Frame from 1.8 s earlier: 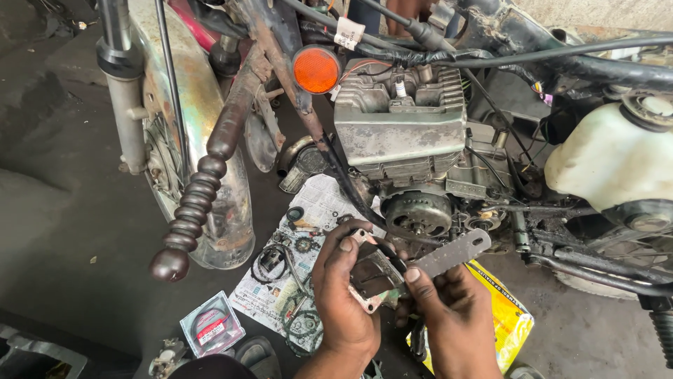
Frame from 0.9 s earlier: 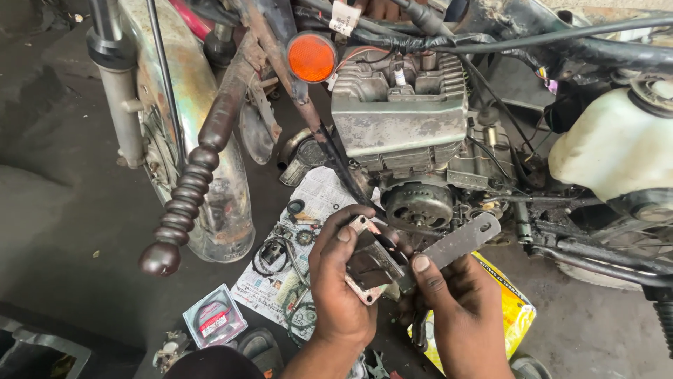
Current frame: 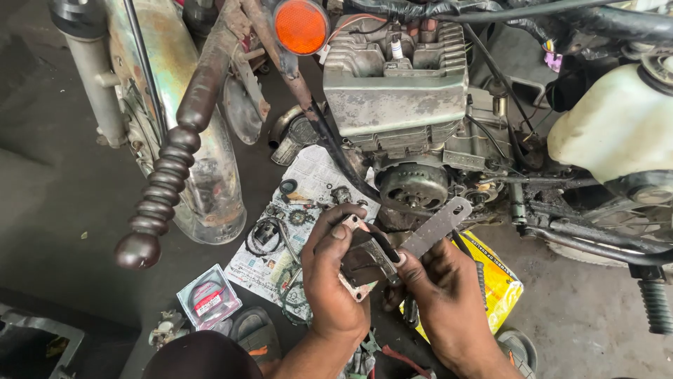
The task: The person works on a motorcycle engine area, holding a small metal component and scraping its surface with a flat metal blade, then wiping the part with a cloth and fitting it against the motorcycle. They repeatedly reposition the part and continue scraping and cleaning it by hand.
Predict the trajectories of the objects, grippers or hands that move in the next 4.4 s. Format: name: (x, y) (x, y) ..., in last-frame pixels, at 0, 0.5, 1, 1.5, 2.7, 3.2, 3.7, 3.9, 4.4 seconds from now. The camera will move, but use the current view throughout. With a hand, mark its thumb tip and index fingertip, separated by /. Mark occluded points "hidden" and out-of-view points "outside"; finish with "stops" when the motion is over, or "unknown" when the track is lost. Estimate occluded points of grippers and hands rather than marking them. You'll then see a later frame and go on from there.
small metal reed valve block: (364, 260) (367, 256) (362, 248) (360, 249) (368, 249) (366, 246) (370, 250) stops
flat metal scraper blade: (429, 235) (429, 237) (442, 244) (443, 240) (434, 241) (421, 248) (439, 238) (430, 249) (439, 258)
left hand: (339, 233)/(358, 209) (341, 230)/(357, 211) (333, 222)/(359, 202) (332, 219)/(355, 201) (340, 223)/(353, 206) (336, 216)/(359, 200) (344, 224)/(360, 203) stops
right hand: (398, 258)/(391, 250) (398, 256)/(390, 253) (410, 258)/(399, 248) (409, 259)/(409, 248) (398, 260)/(396, 248) (387, 273)/(388, 263) (403, 259)/(407, 262) (391, 273)/(396, 263) (401, 272)/(411, 257)

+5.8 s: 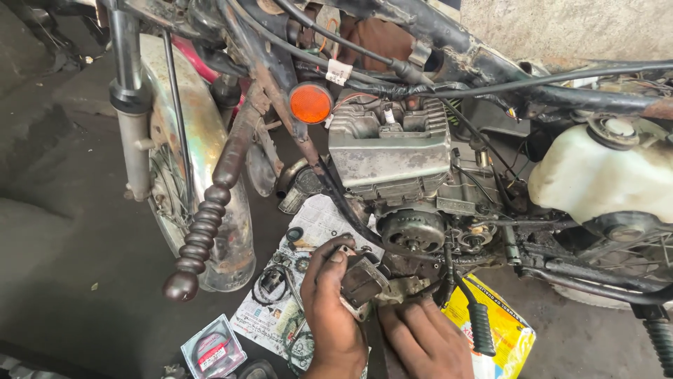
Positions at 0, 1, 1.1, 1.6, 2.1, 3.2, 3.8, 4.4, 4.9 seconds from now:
flat metal scraper blade: (391, 353) (435, 276) (430, 277) (425, 281) (413, 295) (413, 301) (429, 283) (432, 285) (435, 285)
left hand: (336, 260)/(349, 245) (338, 258)/(354, 242) (342, 262)/(357, 244) (342, 262)/(357, 248) (348, 259)/(362, 245) stops
right hand: (390, 345)/(385, 302) (400, 291)/(401, 309) (403, 292)/(401, 306) (395, 299)/(394, 307) (382, 317)/(383, 321) (384, 324)/(382, 328) (397, 302)/(393, 314) (401, 300)/(397, 315) (403, 303)/(399, 318)

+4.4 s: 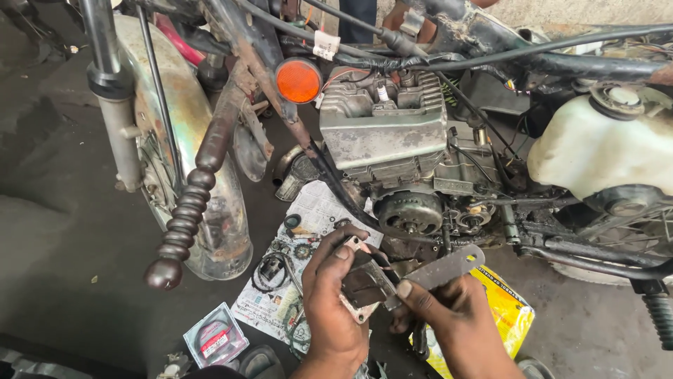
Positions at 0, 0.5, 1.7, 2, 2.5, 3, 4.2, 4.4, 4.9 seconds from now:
small metal reed valve block: (366, 281) (368, 283) (366, 281) (366, 282) (367, 281) (371, 281) (360, 265) (360, 261) (361, 258)
flat metal scraper blade: (435, 275) (438, 274) (431, 287) (439, 275) (438, 274) (439, 277) (384, 344) (381, 338) (385, 326)
left hand: (341, 254)/(362, 235) (345, 255)/(362, 235) (342, 254)/(360, 232) (343, 254)/(364, 233) (344, 252)/(364, 232) (347, 253)/(367, 232) (333, 244)/(345, 231) stops
right hand: (404, 291)/(399, 306) (406, 293)/(402, 309) (400, 305)/(399, 314) (405, 291)/(400, 303) (403, 287)/(401, 300) (404, 290)/(404, 306) (380, 337)/(380, 281) (385, 329)/(378, 277) (381, 323)/(378, 273)

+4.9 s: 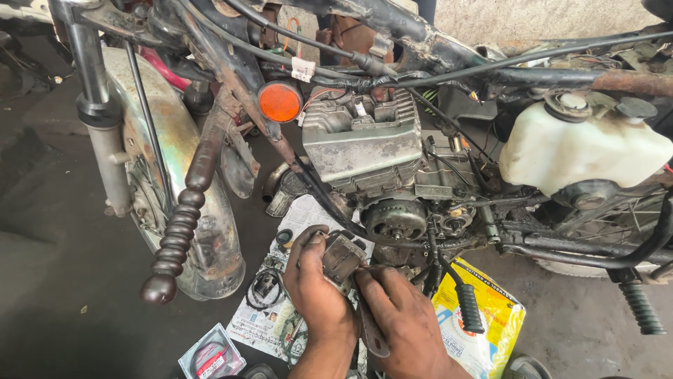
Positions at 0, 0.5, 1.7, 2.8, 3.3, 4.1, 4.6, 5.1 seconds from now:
small metal reed valve block: (343, 258) (332, 270) (346, 277) (348, 281) (349, 278) (352, 273) (352, 278) (351, 279)
flat metal scraper blade: (369, 321) (428, 260) (441, 271) (429, 266) (419, 259) (402, 276) (427, 258) (419, 260)
left hand: (314, 243)/(326, 231) (307, 246)/(331, 230) (322, 248)/(355, 236) (330, 251)/(355, 238) (328, 250)/(350, 238) stops
right hand: (365, 319)/(359, 271) (390, 272)/(388, 270) (403, 286)/(404, 279) (392, 286)/(394, 283) (385, 281)/(383, 282) (368, 301)/(366, 290) (395, 274)/(392, 277) (384, 280)/(384, 281)

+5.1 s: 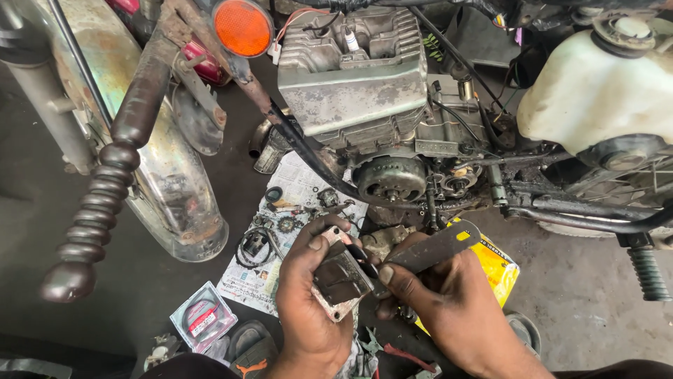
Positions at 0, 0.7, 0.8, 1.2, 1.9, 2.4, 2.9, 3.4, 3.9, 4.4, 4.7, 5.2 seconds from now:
small metal reed valve block: (342, 275) (341, 270) (344, 267) (345, 271) (331, 265) (331, 265) (332, 265) (325, 264) (325, 265) (325, 256) (323, 256) (338, 270)
flat metal scraper blade: (427, 253) (416, 262) (400, 279) (428, 257) (418, 285) (433, 275) (444, 286) (430, 297) (414, 310) (414, 321) (415, 327) (415, 338)
left hand: (315, 243)/(342, 223) (315, 241)/(339, 218) (317, 241)/(342, 221) (316, 246)/(339, 220) (296, 237)/(331, 222) (298, 237)/(333, 229) (295, 238)/(330, 225) (287, 236)/(325, 226) (287, 235)/(325, 224) (287, 231)/(323, 222) (280, 227)/(318, 216) (287, 229)/(335, 225)
right hand: (383, 276)/(382, 275) (378, 286)/(376, 293) (362, 303)/(361, 284) (387, 273)/(390, 280) (369, 297)/(370, 294) (388, 279)/(385, 279) (399, 271)/(400, 272) (365, 291)/(378, 303) (374, 282)/(383, 285) (356, 307)/(362, 304) (376, 305)/(381, 298) (403, 292)/(404, 277)

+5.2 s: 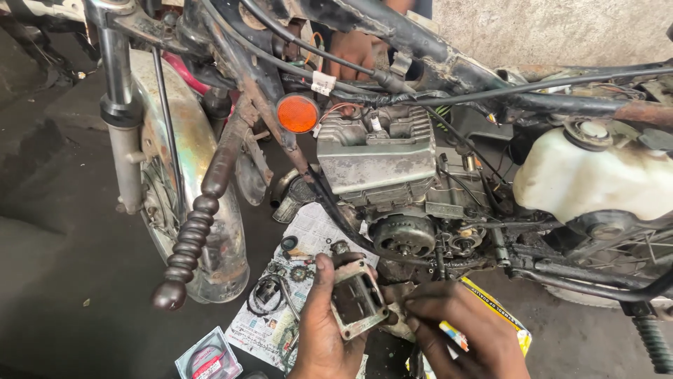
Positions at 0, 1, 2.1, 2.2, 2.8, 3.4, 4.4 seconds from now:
small metal reed valve block: (357, 300) (353, 307) (359, 316) (367, 322) (354, 315) (335, 296) (373, 328)
flat metal scraper blade: (425, 363) (396, 348) (392, 345) (392, 320) (388, 344) (419, 359) (434, 290)
left hand: (317, 262)/(355, 261) (332, 269)/(352, 275) (337, 274)/(355, 283) (346, 281)/(361, 287) (336, 276)/(352, 284) (292, 252)/(338, 261) (338, 281)/(365, 275)
right hand: (414, 322)/(415, 308) (391, 341)/(395, 309) (387, 334)/(390, 321) (387, 321)/(391, 310) (382, 338)/(389, 330) (404, 336)/(403, 301) (414, 293)/(415, 291)

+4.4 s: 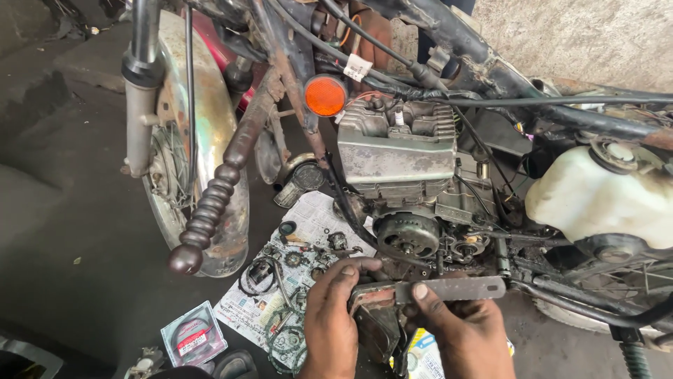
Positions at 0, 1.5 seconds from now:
small metal reed valve block: (379, 321) (389, 337)
left hand: (348, 271)/(375, 268) (370, 287)/(387, 276)

